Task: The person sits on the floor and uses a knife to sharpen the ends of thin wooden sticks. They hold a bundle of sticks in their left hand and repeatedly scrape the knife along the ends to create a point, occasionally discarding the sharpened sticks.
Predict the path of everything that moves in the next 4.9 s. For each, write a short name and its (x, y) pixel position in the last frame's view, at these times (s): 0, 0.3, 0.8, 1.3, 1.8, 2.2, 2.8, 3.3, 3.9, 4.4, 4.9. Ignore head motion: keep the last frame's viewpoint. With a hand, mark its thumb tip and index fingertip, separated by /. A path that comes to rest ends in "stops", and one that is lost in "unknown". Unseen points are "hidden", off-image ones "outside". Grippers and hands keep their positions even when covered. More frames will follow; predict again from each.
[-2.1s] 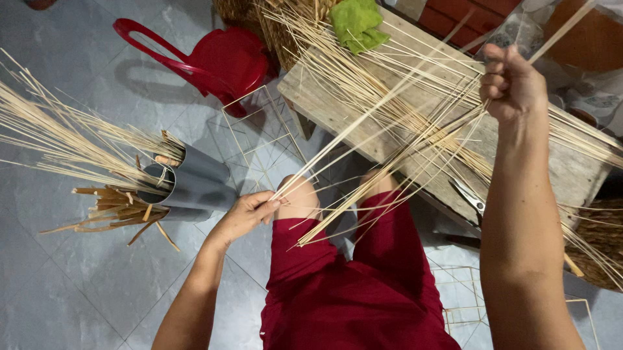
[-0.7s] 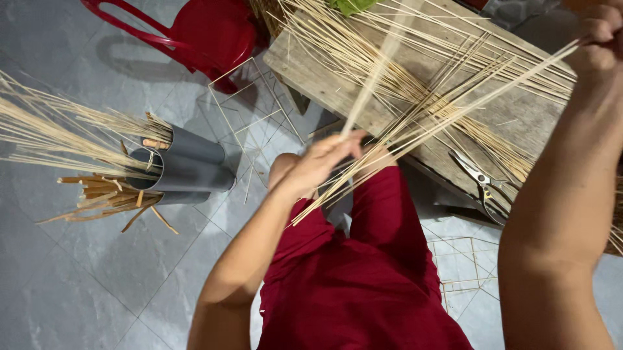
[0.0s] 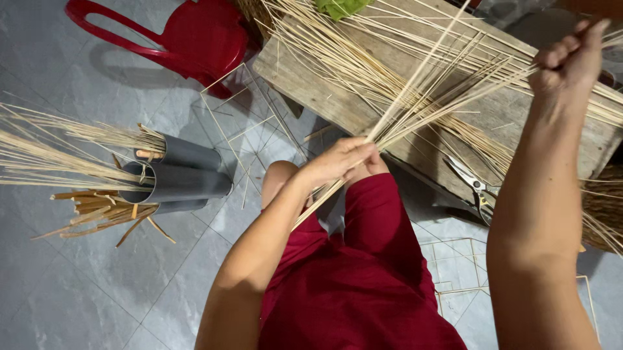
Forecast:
bundle of thin wooden sticks: (404, 126) (403, 130) (388, 132) (386, 141) (348, 132) (350, 115) (372, 148) (366, 175) (352, 180) (352, 180) (360, 178)
small bunch of a few thin sticks: (417, 73) (396, 90) (383, 89) (401, 103) (324, 95) (321, 90) (381, 119) (391, 133) (310, 110) (415, 171) (557, 172)
large pile of long thin sticks: (409, 97) (409, 97) (409, 97) (409, 97) (409, 97) (421, 76) (457, 90) (458, 109) stops
left hand: (372, 149)/(374, 160) (345, 165)/(347, 176) (336, 161)/(340, 167) (353, 176)/(356, 187) (311, 177)/(319, 189) (308, 175)/(316, 189) (314, 199)/(318, 212) (315, 209)/(315, 216) (286, 187)/(296, 193) (369, 208)/(373, 206) (353, 208)/(337, 172)
right hand: (606, 27)/(576, 35) (492, 67)/(484, 69) (457, 116)/(453, 111) (379, 149)/(371, 156) (388, 138)/(384, 129) (399, 114)/(397, 102) (438, 133)/(438, 123) (474, 196)/(477, 180) (476, 190)/(482, 177) (386, 192)/(377, 187) (547, 165)/(536, 162)

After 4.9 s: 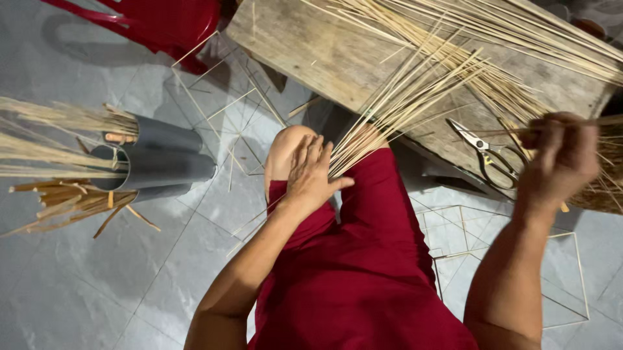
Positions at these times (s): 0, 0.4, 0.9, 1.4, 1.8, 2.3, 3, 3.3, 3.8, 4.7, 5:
bundle of thin wooden sticks: (355, 148) (353, 132) (353, 131) (354, 145) stops
small bunch of a few thin sticks: (565, 125) (559, 95) (520, 125) (493, 146) (506, 158) (530, 174) (514, 166) (517, 172) hidden hidden hidden
grey multi-tube holder with sticks: (154, 162) (154, 162) (154, 162) (154, 162) (160, 155) (137, 196) (116, 203) (114, 204) (113, 218) (108, 222) (153, 229)
left hand: (349, 180)/(329, 143) (327, 169)/(324, 153) (329, 171)/(326, 154) (189, 149)/(170, 142) (158, 170)/(150, 172) (122, 240)/(117, 236) (164, 174)/(141, 172) (157, 177)/(156, 169) (157, 204)/(169, 199) (176, 189)/(182, 189) (217, 200)/(217, 202)
right hand: (553, 119)/(542, 117) (530, 113)/(521, 117) (490, 121)/(488, 119) (490, 126)/(493, 117) (517, 122)/(515, 125) (516, 141)/(522, 139) (484, 133)/(487, 132) (484, 128)/(487, 127) (485, 133)/(486, 130) (488, 123)/(487, 117) (525, 127)/(523, 118)

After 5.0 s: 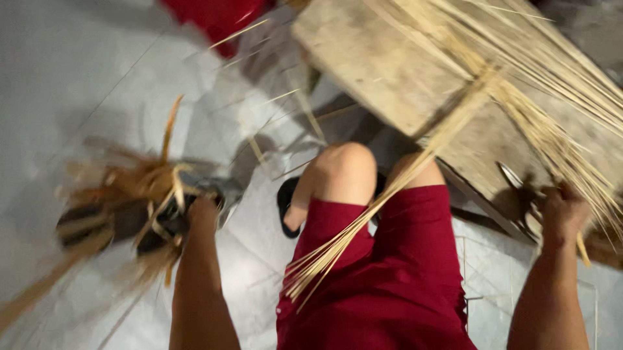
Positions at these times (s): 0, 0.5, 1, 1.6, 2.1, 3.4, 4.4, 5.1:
bundle of thin wooden sticks: (399, 183) (399, 183) (399, 183) (399, 183) (399, 183) (381, 164) (421, 193) (430, 191)
small bunch of a few thin sticks: hidden (547, 163) (560, 147) (530, 171) (586, 145) outside stops
grey multi-tube holder with sticks: (146, 219) (164, 216) (159, 216) (176, 220) (220, 235) stops
black-handled knife: hidden hidden hidden hidden hidden (463, 198) (466, 188) (496, 200)
left hand: (215, 192)/(214, 193) (211, 200)/(206, 207) (213, 201)/(207, 206) (218, 208)/(200, 201) (170, 184)/(149, 198) (367, 178)/(363, 172) (410, 198)/(408, 199) (407, 192)/(398, 169)
right hand: (547, 187)/(547, 178) (534, 193)/(533, 182) (546, 190)/(545, 180) (518, 158)/(515, 150) (525, 166)/(521, 162) (451, 197)/(444, 191) (453, 181)/(449, 184) (481, 196)/(480, 191)

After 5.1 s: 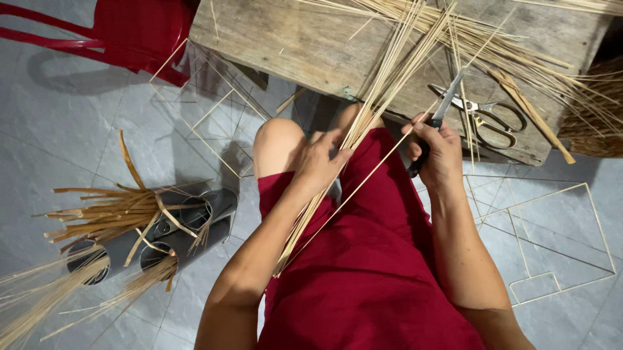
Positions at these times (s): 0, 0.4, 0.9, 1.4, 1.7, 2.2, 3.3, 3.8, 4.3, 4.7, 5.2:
black-handled knife: (435, 122) (434, 127) (414, 153) (412, 161) (389, 179) (376, 187) (397, 179) (416, 166) (451, 155) (512, 156) (449, 147)
single thin wooden stick: (401, 142) (396, 144) (371, 137) (367, 163) (369, 164) (383, 153) (390, 161) (385, 169) (366, 174) (330, 138) (417, 126)
left hand: (349, 148)/(337, 130) (364, 181)/(376, 180) (350, 159)/(361, 157) (338, 183)/(344, 185) (343, 181)/(353, 184) (336, 193)/(344, 190) (328, 206)/(337, 200) (317, 211)/(326, 199) (318, 200)/(328, 195) (304, 166)/(317, 157) (368, 145)/(375, 140)
right hand: (419, 125)/(417, 121) (414, 130)/(413, 127) (419, 145)/(398, 133) (412, 153)/(397, 130) (384, 173)/(373, 148) (372, 185)/(364, 168) (394, 176)/(389, 164) (413, 165)/(410, 152) (449, 147)/(449, 139) (519, 121)/(532, 92) (444, 138)/(438, 106)

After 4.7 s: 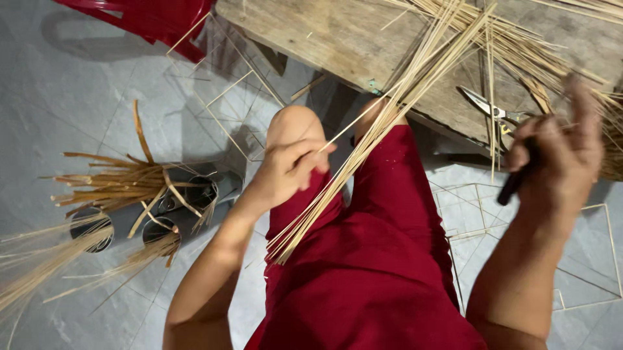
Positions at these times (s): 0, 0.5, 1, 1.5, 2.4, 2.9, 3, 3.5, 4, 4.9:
black-handled knife: (531, 160) (466, 148) (446, 172) (500, 164) (516, 156) (434, 172) (457, 170) (586, 156) (440, 186) (485, 158)
single thin wooden stick: (346, 129) (435, 124) (461, 140) (452, 149) (414, 151) (432, 147) (423, 151) (414, 95) (374, 6) (429, 127)
left hand: (317, 156)/(330, 148) (383, 140)/(391, 135) (421, 152)/(423, 145) (400, 163)/(405, 155) (350, 167)/(357, 159) (367, 171)/(375, 162) (365, 170)/(374, 163) (337, 134)/(344, 128) (383, 22)/(383, 13) (385, 141)/(393, 134)
right hand: (541, 125)/(557, 97) (462, 138)/(458, 105) (443, 163)/(442, 141) (504, 151)/(496, 137) (523, 142)/(512, 129) (431, 166)/(422, 143) (455, 156)/(445, 137) (607, 132)/(612, 107) (443, 177)/(425, 146) (494, 141)/(478, 113)

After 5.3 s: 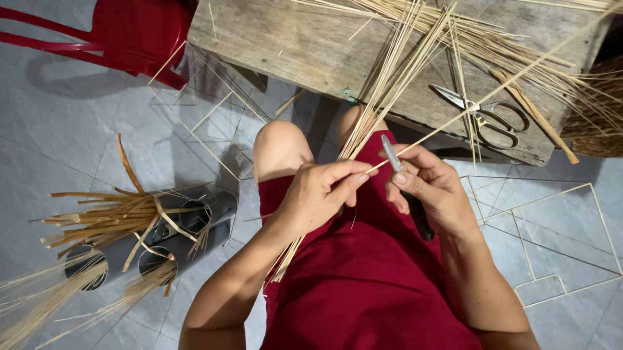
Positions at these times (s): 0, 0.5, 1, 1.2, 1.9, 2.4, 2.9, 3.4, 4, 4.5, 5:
black-handled knife: (404, 185) (430, 172) (461, 161) (478, 155) (402, 181) (423, 168) (404, 181) (395, 183) (457, 157) (487, 152) (404, 187)
single thin wooden stick: (423, 139) (410, 150) (390, 163) (367, 171) (373, 160) (374, 165) (383, 162) (374, 168) (350, 183) (338, 157) (409, 144)
left hand: (362, 176)/(371, 168) (324, 192)/(333, 192) (339, 186)/(349, 184) (319, 191)/(329, 190) (345, 179)/(358, 181) (335, 188)/(347, 191) (356, 178)/(368, 178) (352, 184)/(363, 179) (318, 198)/(331, 195) (307, 180)/(317, 177) (363, 174)/(370, 159)
right hand: (398, 175)/(390, 154) (429, 157)/(417, 143) (461, 140)/(451, 130) (481, 133)/(471, 121) (394, 174)/(385, 138) (417, 153)/(405, 144) (395, 170)/(386, 148) (388, 173)/(378, 160) (455, 140)/(442, 132) (491, 132)/(485, 116) (397, 172)/(388, 153)

